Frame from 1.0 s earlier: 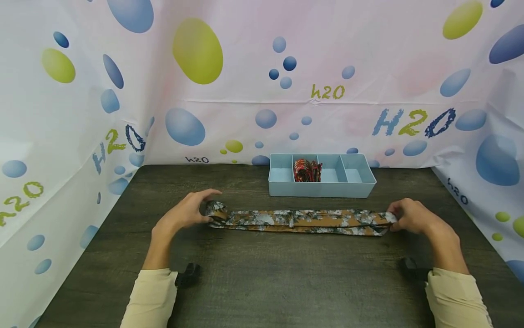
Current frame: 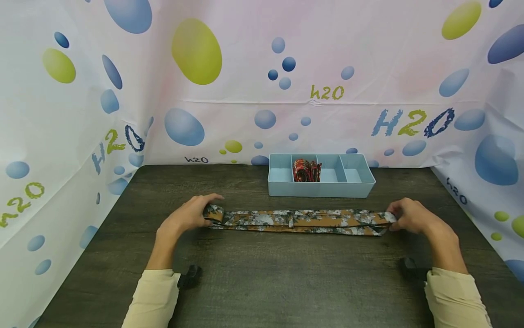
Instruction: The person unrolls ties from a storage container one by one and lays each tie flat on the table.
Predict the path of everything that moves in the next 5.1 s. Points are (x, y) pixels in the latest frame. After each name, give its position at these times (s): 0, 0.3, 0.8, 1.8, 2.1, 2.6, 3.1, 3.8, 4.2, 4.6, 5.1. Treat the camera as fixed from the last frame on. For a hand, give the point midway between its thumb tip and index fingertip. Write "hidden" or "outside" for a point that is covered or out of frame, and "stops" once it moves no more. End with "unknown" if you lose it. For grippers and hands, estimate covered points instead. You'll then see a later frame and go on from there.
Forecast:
left hand: (217, 212) (219, 212) (218, 209) (190, 213) (189, 213) (188, 215) (188, 219) (188, 215) (189, 211) stops
right hand: (392, 224) (393, 224) (392, 224) (393, 224) (393, 224) (393, 224) (392, 224) (391, 224) (383, 216) (380, 193) (368, 175)

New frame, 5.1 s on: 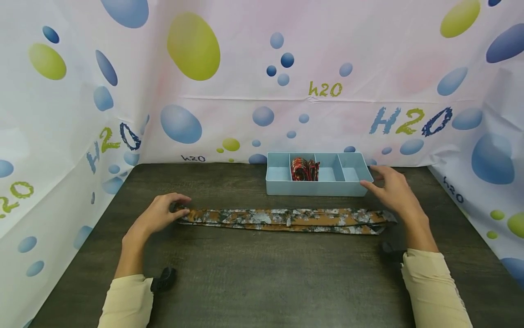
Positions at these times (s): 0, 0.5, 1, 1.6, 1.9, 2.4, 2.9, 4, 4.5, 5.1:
left hand: (188, 207) (192, 206) (197, 204) (210, 196) (223, 190) (242, 182) (257, 180) (287, 175) (293, 171) (300, 168)

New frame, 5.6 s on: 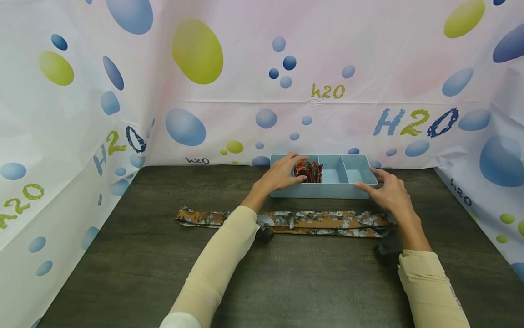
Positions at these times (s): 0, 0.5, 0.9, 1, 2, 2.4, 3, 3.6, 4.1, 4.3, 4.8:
left hand: (307, 168) (312, 169) (312, 169) (312, 169) (320, 172) (318, 175) (313, 176) (311, 175) (311, 168) (310, 166) (307, 163)

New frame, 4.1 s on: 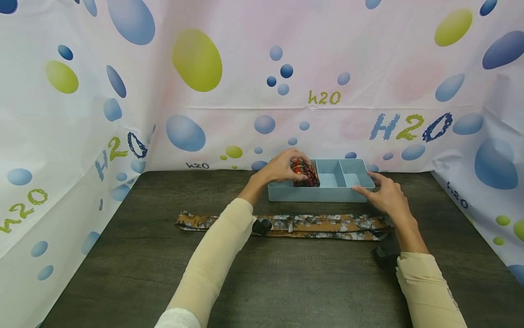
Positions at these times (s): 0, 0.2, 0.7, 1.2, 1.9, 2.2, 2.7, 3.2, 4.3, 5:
red multicolored plaid tie: (305, 172) (304, 172) (302, 171) (295, 169) (287, 182) (285, 192) (282, 208) (281, 219) (286, 239) (290, 243)
left hand: (309, 172) (308, 171) (305, 167) (297, 165) (288, 178) (283, 187) (280, 203) (281, 214) (289, 238) (292, 241)
right hand: (362, 179) (362, 179) (362, 179) (362, 179) (362, 179) (362, 179) (362, 179) (362, 179) (307, 218) (290, 238)

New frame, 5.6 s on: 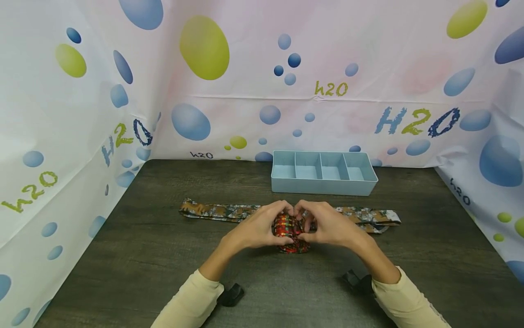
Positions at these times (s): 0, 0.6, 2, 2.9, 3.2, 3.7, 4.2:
red multicolored plaid tie: (292, 232) (297, 233) (303, 242) (298, 242) (293, 241) (287, 240) (283, 240)
left hand: (294, 229) (291, 231) (292, 237) (282, 233) (272, 229) (261, 231) (252, 231)
right hand: (295, 228) (309, 226) (320, 250) stops

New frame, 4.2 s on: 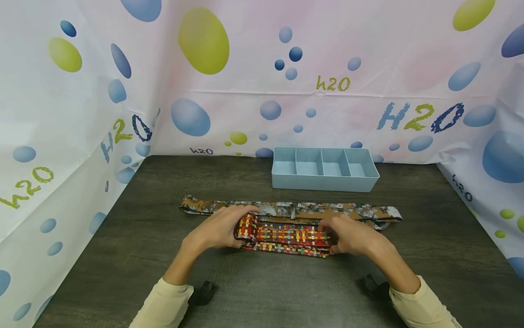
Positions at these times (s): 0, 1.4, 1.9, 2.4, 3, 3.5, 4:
left hand: (252, 228) (250, 228) (250, 227) (250, 226) (240, 224) (236, 226) (234, 228)

